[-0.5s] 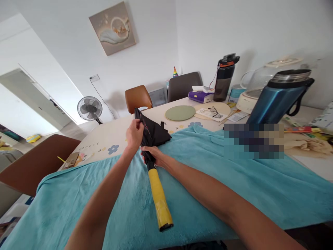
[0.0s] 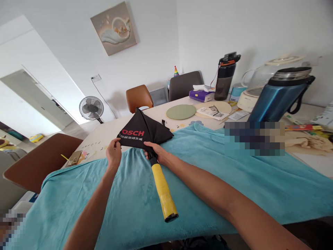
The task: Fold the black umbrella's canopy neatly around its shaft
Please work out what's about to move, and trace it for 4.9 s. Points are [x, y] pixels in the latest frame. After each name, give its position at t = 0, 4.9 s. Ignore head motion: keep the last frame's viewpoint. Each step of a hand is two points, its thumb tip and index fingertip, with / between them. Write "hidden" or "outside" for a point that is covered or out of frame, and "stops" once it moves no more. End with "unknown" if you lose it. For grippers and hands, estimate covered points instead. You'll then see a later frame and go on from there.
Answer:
left hand: [117, 143]/[121, 139] [137, 131]/[136, 132]

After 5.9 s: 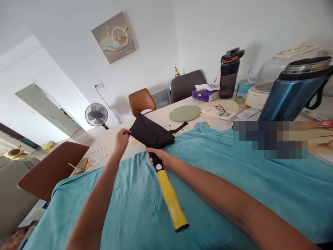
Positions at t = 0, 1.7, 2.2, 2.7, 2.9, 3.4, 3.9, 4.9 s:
black umbrella with yellow handle: [155, 154] [155, 149] [153, 147] [156, 146] [153, 155] stops
right hand: [146, 149]/[149, 153] [152, 144]/[147, 147] [148, 136]/[144, 142] [148, 139]/[149, 143] [147, 149]/[148, 152] [149, 145]/[149, 147] [148, 144]/[144, 146] [148, 147]/[150, 151]

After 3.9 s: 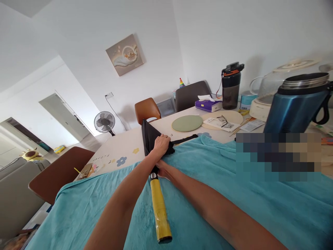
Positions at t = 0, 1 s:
left hand: [168, 140]/[170, 142] [126, 154]/[127, 154]
right hand: [147, 153]/[143, 154] [148, 155]/[149, 160]

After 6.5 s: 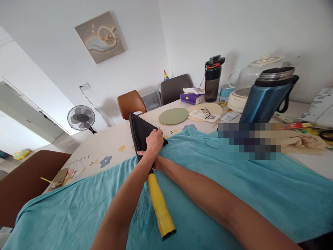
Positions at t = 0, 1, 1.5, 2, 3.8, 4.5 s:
black umbrella with yellow handle: [146, 160] [149, 152] [148, 153] [147, 154] [136, 168] [142, 165]
left hand: [160, 134]/[162, 135] [117, 146]/[120, 142] unknown
right hand: [140, 153]/[144, 154] [142, 144]/[142, 150] [141, 146]/[143, 151] [139, 149]/[142, 152] [129, 166]/[127, 166] [138, 142]/[143, 151]

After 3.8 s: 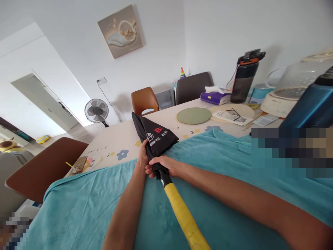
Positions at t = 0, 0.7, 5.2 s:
right hand: [151, 163]/[149, 163] [162, 139]/[167, 149] [159, 158]/[162, 160]

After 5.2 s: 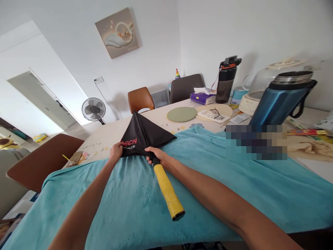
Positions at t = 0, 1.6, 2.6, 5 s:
black umbrella with yellow handle: [151, 153] [156, 143] [156, 148] [154, 147]
left hand: [120, 146]/[124, 144] [151, 140]/[153, 141] [172, 127]/[174, 127] unknown
right hand: [145, 149]/[148, 151] [150, 139]/[151, 141] unknown

